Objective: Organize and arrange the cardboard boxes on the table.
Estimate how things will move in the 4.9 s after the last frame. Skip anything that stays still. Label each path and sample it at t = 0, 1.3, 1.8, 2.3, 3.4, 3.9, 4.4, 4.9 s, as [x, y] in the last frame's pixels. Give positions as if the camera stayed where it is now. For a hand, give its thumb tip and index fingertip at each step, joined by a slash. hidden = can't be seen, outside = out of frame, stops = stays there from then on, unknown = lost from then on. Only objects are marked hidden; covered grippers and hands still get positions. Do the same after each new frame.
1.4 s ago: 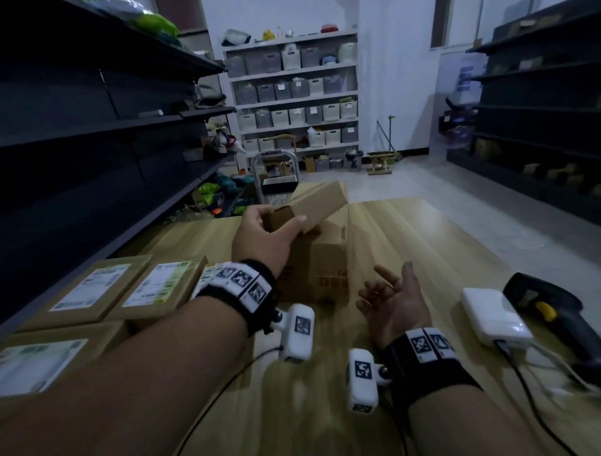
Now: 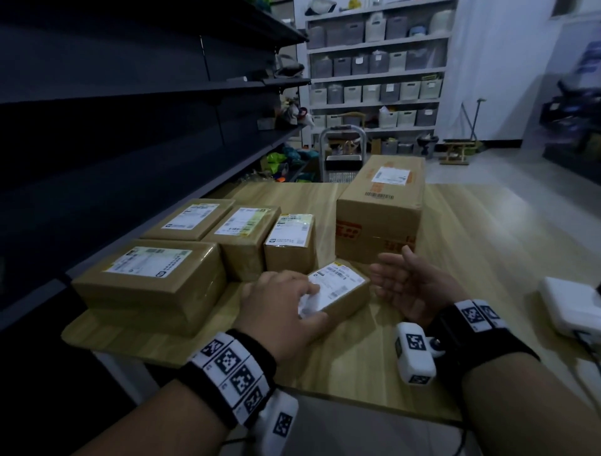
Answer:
small flat cardboard box with white label: [331, 291] hidden hidden hidden [311, 237] stops
long cardboard box with red print: [383, 205] [383, 205] [389, 202] [393, 202] [312, 188] [287, 187] [288, 187] [274, 187]
left hand: [334, 311]/[321, 284] [338, 216]/[337, 197] [374, 219]/[367, 198] [415, 211]/[389, 219] [377, 200]/[349, 192] [359, 199]/[324, 189] [350, 192]/[335, 178] [343, 191]/[324, 175]
right hand: [403, 246]/[380, 256] [455, 235]/[432, 237] [471, 227]/[436, 224] [492, 230]/[459, 221] [483, 230]/[442, 229] [481, 231]/[438, 230] [478, 232]/[436, 231] [475, 232]/[434, 232]

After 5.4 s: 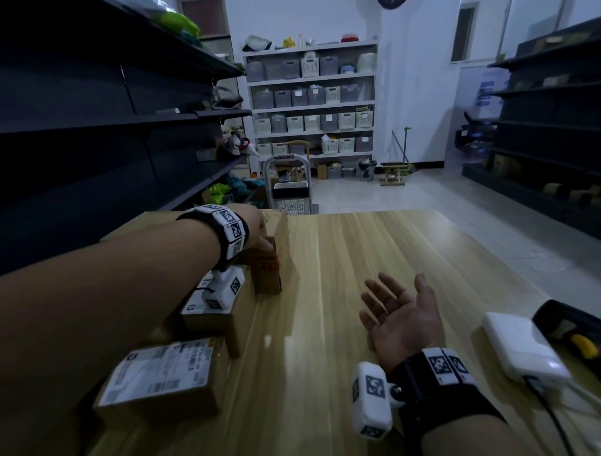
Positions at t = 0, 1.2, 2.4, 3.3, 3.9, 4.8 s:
black barcode scanner with yellow trigger: [574, 335] hidden hidden hidden hidden outside
left hand: [273, 245]/[254, 228] [222, 364]/[225, 368] outside outside [361, 332]/[366, 346] [570, 329]/[600, 375]
right hand: [415, 274]/[376, 275] [406, 284]/[376, 291] [248, 336]/[264, 318] [263, 321]/[259, 319] [569, 291]/[535, 299] outside

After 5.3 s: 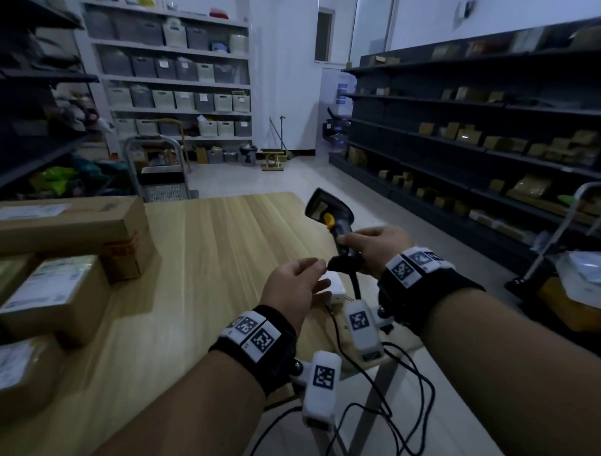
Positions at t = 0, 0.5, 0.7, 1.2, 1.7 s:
black barcode scanner with yellow trigger: [338, 226] [233, 242] [224, 262] [227, 280] [224, 284]
left hand: [320, 263]/[324, 265] [217, 278]/[223, 276] [212, 294]/[218, 293] [219, 306]/[223, 303] [218, 302]/[218, 301]
right hand: [334, 238]/[346, 240] [228, 254]/[246, 249] [220, 273]/[238, 267] [227, 290]/[241, 282] [238, 268]/[249, 275]

